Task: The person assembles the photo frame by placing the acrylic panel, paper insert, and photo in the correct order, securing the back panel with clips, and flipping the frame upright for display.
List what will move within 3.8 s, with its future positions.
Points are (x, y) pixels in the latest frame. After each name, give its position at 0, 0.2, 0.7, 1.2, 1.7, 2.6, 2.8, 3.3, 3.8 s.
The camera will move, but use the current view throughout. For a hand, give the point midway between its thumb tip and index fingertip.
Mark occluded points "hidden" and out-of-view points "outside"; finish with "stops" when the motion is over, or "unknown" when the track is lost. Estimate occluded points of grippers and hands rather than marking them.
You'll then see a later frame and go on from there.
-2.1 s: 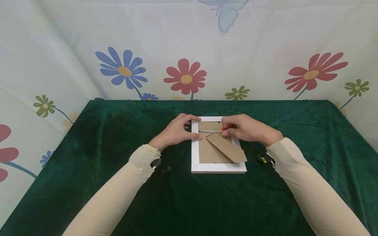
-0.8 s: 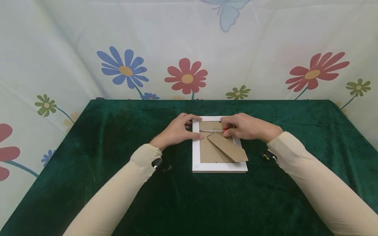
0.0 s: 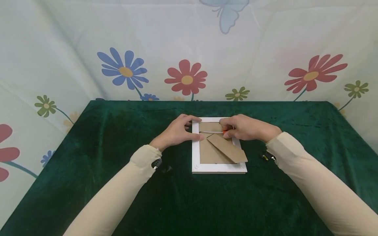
orange-handled screwdriver: (223, 132) (223, 132) (225, 130) (230, 131) (229, 139) (235, 156) stops
left hand: (198, 128) (198, 129) (197, 129) (197, 129) (197, 129) (197, 129) (197, 129) (198, 132) (198, 137)
right hand: (220, 135) (220, 135) (221, 133) (226, 134) (225, 141) (230, 156) stops

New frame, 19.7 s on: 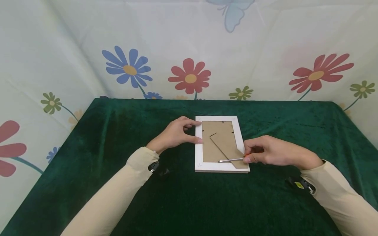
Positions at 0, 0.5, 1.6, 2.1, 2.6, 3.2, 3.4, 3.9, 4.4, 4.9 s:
right hand: (241, 158) (241, 159) (241, 159) (241, 159) (240, 158) (240, 158) (239, 158) (239, 156) (239, 157) (239, 150)

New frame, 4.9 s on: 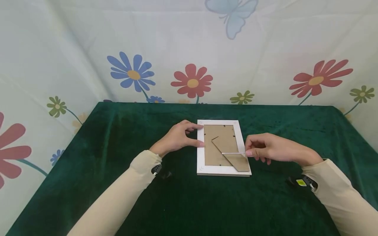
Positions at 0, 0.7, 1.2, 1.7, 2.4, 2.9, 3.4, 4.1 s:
orange-handled screwdriver: (246, 153) (250, 123) (250, 114) (248, 101) (250, 106) (253, 111) (256, 114) (255, 117)
right hand: (241, 153) (246, 126) (246, 116) (245, 105) (247, 109) (251, 113) (253, 116) (253, 113)

